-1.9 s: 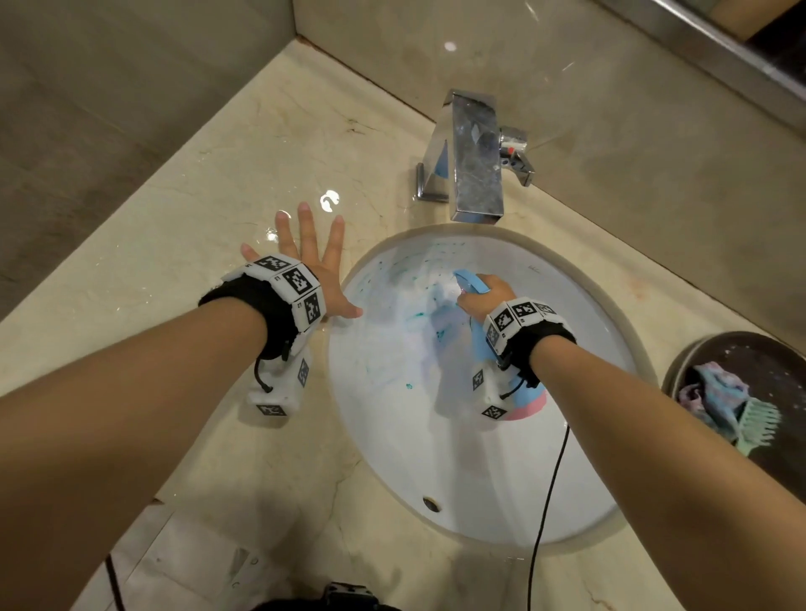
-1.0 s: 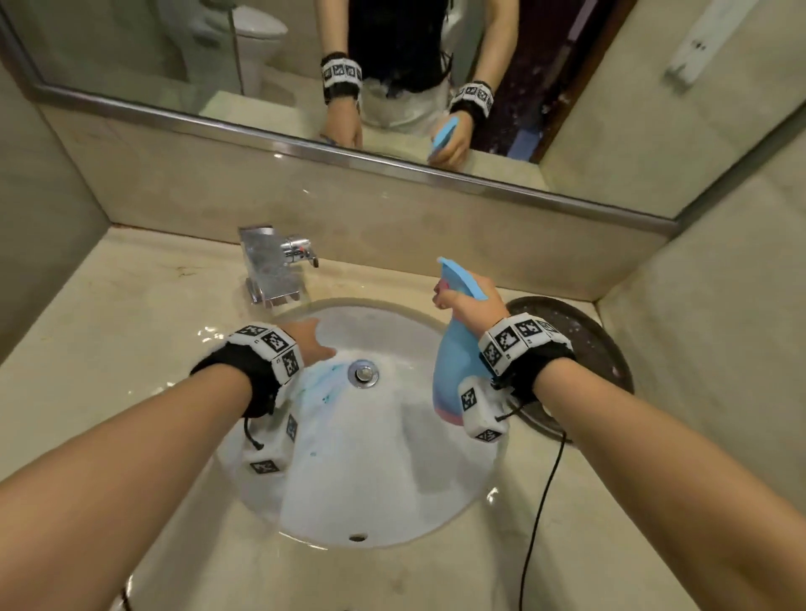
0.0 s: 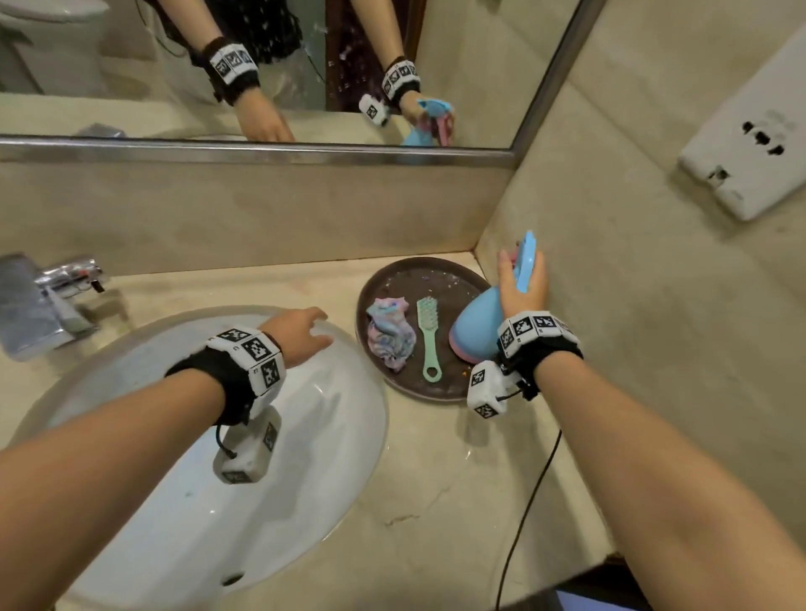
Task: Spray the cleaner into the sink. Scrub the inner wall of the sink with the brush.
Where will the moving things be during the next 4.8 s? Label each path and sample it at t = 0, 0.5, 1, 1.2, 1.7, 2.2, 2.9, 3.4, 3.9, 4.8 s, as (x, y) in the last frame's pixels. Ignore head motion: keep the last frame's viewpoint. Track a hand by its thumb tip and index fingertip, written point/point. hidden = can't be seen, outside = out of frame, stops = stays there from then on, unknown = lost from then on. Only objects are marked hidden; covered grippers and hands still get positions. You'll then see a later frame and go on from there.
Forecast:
mint green scrub brush: (429, 338) (429, 338) (429, 338) (427, 324) (420, 289) (230, 356) (174, 378) (167, 360) (166, 354) (149, 359)
left hand: (331, 334)/(323, 313) (337, 340)/(328, 321) (285, 365)/(278, 349) (264, 375)/(256, 362) (202, 379)/(193, 367) (38, 439)/outside (49, 462)/outside (55, 469)/outside (54, 471)/outside (44, 478)/outside
right hand: (502, 252)/(516, 248) (467, 322)/(509, 331) (432, 349)/(437, 331) (429, 351)/(437, 332) (417, 307)/(434, 296) (235, 363)/(236, 362) (184, 383)/(160, 402) (164, 357)/(137, 363) (164, 353)/(137, 363) (143, 356)/(126, 367)

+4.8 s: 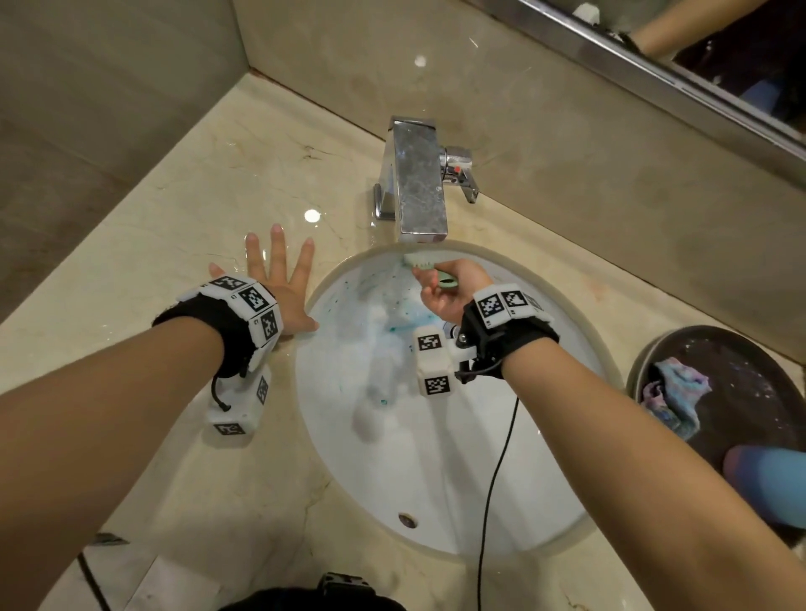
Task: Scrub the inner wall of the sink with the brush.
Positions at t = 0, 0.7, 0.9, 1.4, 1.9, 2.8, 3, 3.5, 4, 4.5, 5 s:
mint green scrub brush: (436, 275) (451, 279) (432, 277) (438, 280) (450, 286) (427, 281) (450, 290) (438, 284) (422, 281) (406, 276) (393, 281)
right hand: (435, 269)/(416, 270) (449, 278)/(434, 281) (433, 276)/(417, 277) (441, 281)/(422, 279) (452, 285)/(435, 287) (429, 280)/(418, 281) (455, 291)/(440, 292) (442, 284)/(429, 285) (424, 279)/(416, 281) (407, 273)/(392, 280) (397, 277)/(385, 277)

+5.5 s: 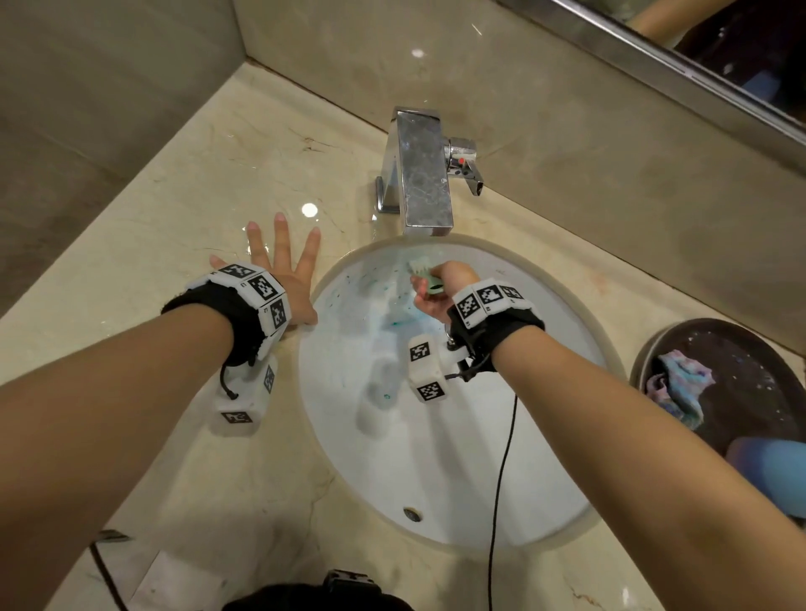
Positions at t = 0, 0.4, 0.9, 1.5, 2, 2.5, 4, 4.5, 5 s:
mint green scrub brush: (428, 277) (452, 283) (441, 280) (457, 315) (430, 302) (391, 288) (407, 278) (425, 274) (435, 272)
right hand: (431, 279)/(424, 276) (454, 283)/(445, 282) (444, 277)/(438, 281) (461, 312)/(450, 315) (435, 293)/(424, 288) (389, 293)/(401, 280) (405, 280)/(418, 266) (420, 276)/(433, 264) (429, 276)/(451, 265)

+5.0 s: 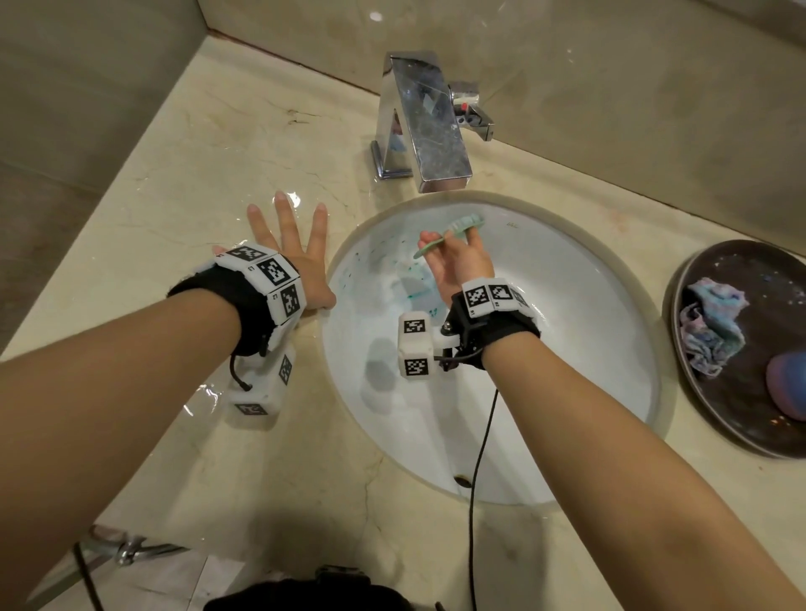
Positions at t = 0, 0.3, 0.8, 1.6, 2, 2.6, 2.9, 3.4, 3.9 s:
mint green scrub brush: (446, 236) (405, 253) (366, 301) (358, 319) (362, 301) (358, 325) (358, 350) (365, 367) (369, 374)
left hand: (332, 299)/(314, 202) (344, 278)/(314, 202) (336, 284)/(313, 204) stops
right hand: (441, 240)/(460, 226) (398, 268)/(413, 235) (370, 313)/(366, 274) (362, 329)/(355, 287) (362, 316)/(364, 272) (360, 339)/(350, 294) (364, 363)/(343, 317) (371, 380)/(341, 337) (377, 387)/(343, 344)

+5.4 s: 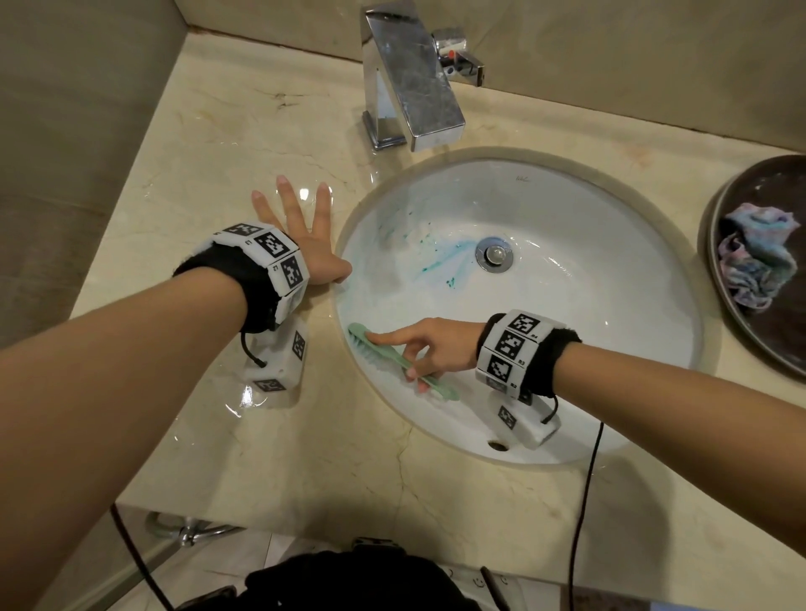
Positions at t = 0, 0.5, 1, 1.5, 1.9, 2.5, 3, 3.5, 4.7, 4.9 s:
mint green scrub brush: (398, 359) (392, 349) (392, 252) (374, 268) (369, 303) (372, 326) (387, 345) (407, 370) (410, 378) (410, 363)
right hand: (409, 374)/(367, 333) (402, 364)/(365, 323) (390, 267)/(401, 226) (374, 281)/(379, 235) (370, 316)/(360, 265) (376, 341)/(355, 291) (401, 355)/(360, 322) (421, 373)/(374, 350) (422, 389)/(382, 350) (416, 377)/(384, 335)

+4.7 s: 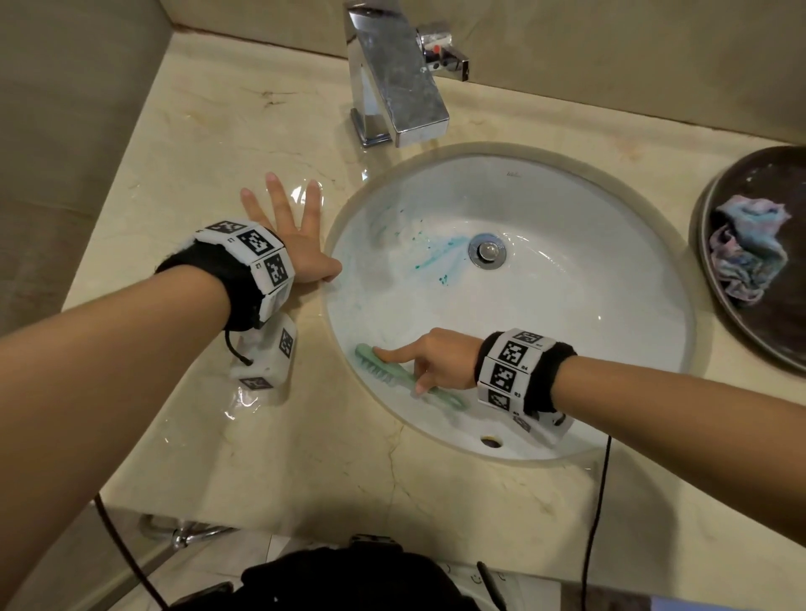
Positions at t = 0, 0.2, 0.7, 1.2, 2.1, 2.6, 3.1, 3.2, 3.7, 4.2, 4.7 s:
mint green scrub brush: (403, 377) (403, 361) (385, 337) (379, 333) (363, 306) (361, 269) (380, 240) (373, 246) (392, 228) (395, 234) (367, 272)
right hand: (415, 387)/(375, 349) (409, 375)/(376, 334) (387, 355)/(361, 309) (379, 351)/(366, 303) (357, 319)/(365, 276) (358, 276)/(376, 243) (374, 243)/(397, 219) (369, 250)/(390, 227) (386, 226)/(407, 210) (392, 232)/(413, 210) (364, 277)/(373, 240)

